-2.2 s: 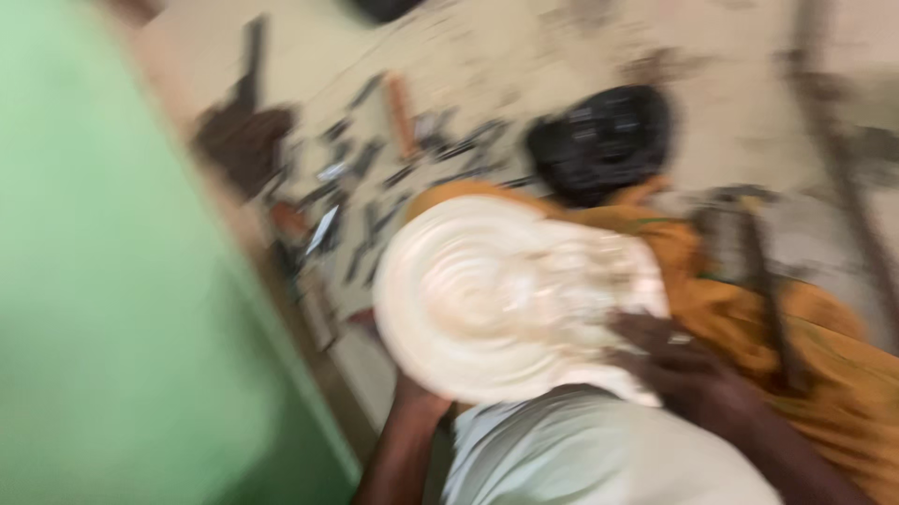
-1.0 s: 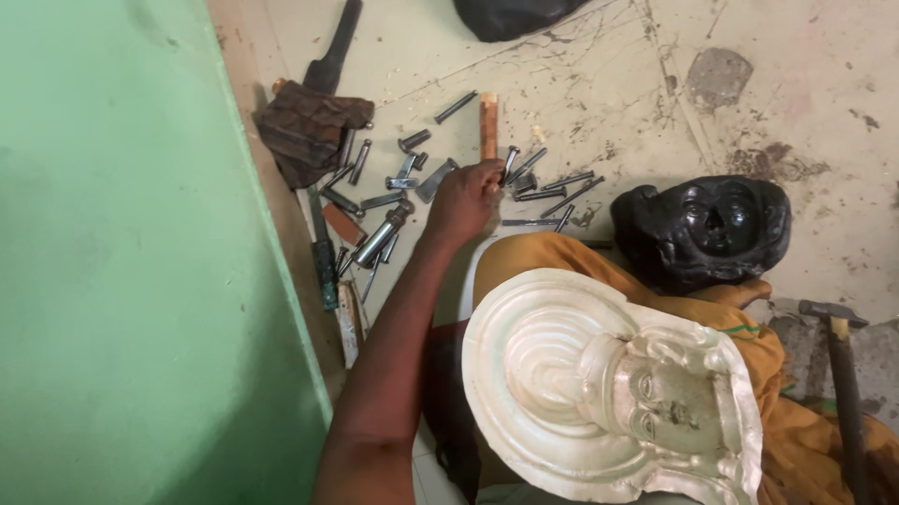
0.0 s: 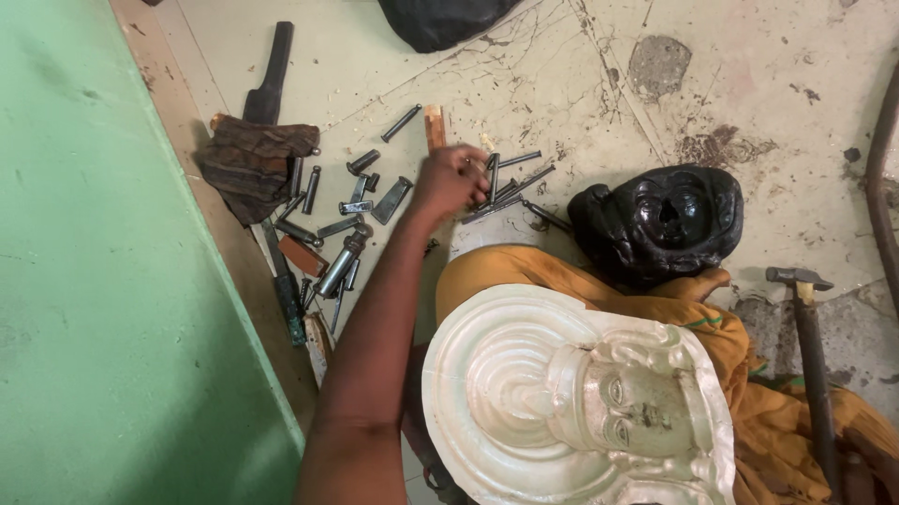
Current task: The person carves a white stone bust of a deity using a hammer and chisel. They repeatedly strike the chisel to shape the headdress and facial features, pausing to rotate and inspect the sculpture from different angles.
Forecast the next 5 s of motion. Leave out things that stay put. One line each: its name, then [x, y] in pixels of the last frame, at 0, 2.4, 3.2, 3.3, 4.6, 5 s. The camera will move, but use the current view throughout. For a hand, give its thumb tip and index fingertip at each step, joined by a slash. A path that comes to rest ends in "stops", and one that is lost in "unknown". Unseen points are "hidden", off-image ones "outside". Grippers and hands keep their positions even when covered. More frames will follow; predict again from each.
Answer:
wooden-handled hammer: [811, 344] [811, 344] [856, 359] [872, 415] outside [779, 504]
steel chisel with rounded head: [402, 122] [405, 109] [651, 372] [683, 408] [671, 407] [667, 410]
left hand: [477, 170]/[484, 160] [400, 133]/[395, 119] [602, 346]/[616, 336] [647, 394]/[667, 381] [668, 410]/[680, 410] [666, 412]/[678, 413]

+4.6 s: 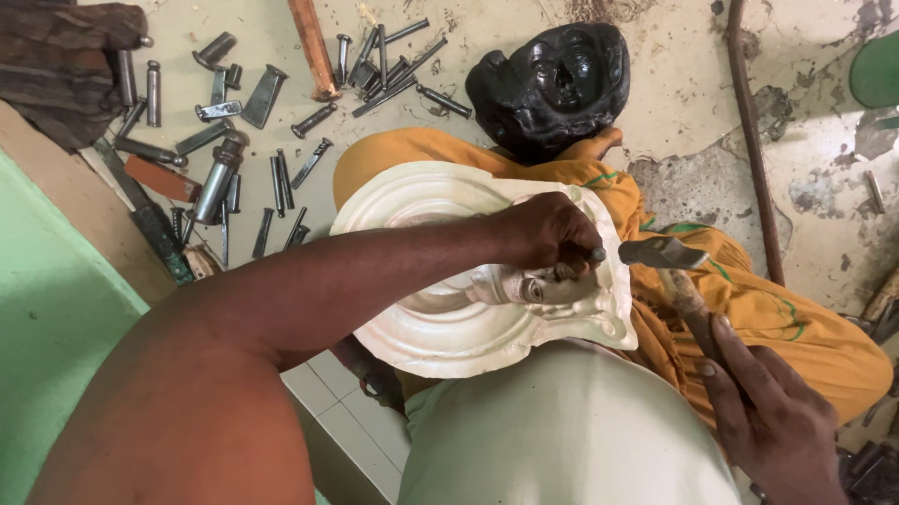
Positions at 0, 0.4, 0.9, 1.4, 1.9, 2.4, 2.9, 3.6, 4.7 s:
wooden-handled hammer: [698, 320] [675, 323] [670, 329] [775, 349] [682, 320] [680, 319] [739, 370] [703, 327] [749, 334]
left hand: [579, 267]/[590, 265] [577, 269]/[588, 269] [575, 269]/[570, 261] [574, 265]/[580, 256] [573, 267]/[573, 264] [572, 265]/[579, 265] [569, 263]/[577, 261] [569, 269]/[573, 266] [569, 263]/[579, 261]
right hand: [708, 367]/[720, 322] [703, 379]/[703, 338] [715, 379]/[708, 344] [751, 388]/[754, 358] [715, 381]/[711, 335] [714, 374]/[715, 335] [723, 379]/[720, 360] [725, 383]/[720, 343] [721, 376]/[711, 335]

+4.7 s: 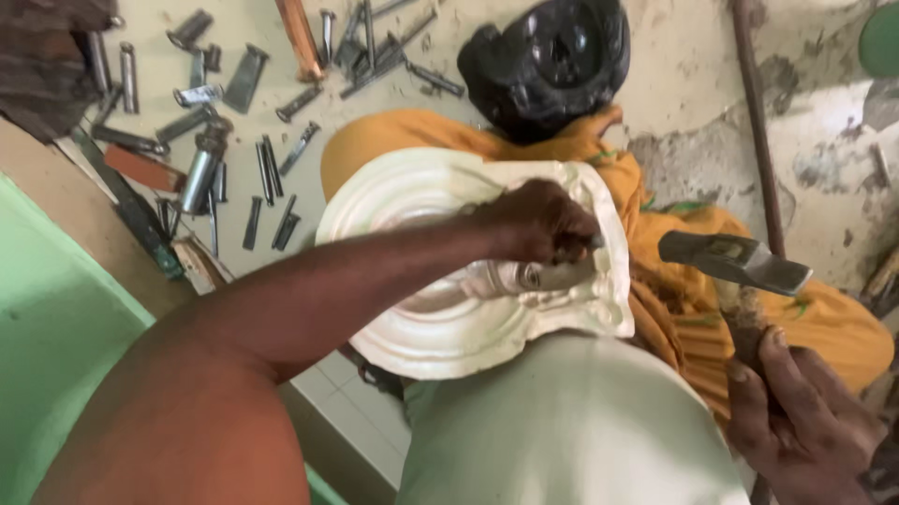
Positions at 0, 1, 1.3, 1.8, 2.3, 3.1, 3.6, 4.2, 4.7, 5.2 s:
silvery-white deity face sculpture: [478, 274] [478, 274] [478, 274] [478, 274] [455, 292] outside outside outside outside outside
wooden-handled hammer: [749, 334] [743, 289] [668, 286] [690, 348] [696, 432] hidden hidden hidden hidden hidden
steel chisel with rounded head: [587, 244] [594, 227] [581, 240] [563, 161] [144, 237] hidden hidden hidden hidden hidden
left hand: [564, 258]/[574, 256] [575, 258]/[585, 253] [579, 254]/[585, 247] [568, 153]/[578, 159] [187, 227]/[189, 242] [440, 246]/[455, 133] [698, 404]/[705, 257] [747, 384]/[730, 291] [745, 433]/[658, 258] [686, 445]/[671, 378]
right hand: [718, 373]/[709, 334] [727, 359]/[729, 304] [711, 354]/[715, 303] [716, 387]/[716, 346] [586, 345]/[556, 311] [864, 343]/[808, 268] outside/[853, 338] [832, 442]/[770, 357] [803, 431]/[745, 358] [814, 429]/[761, 356]

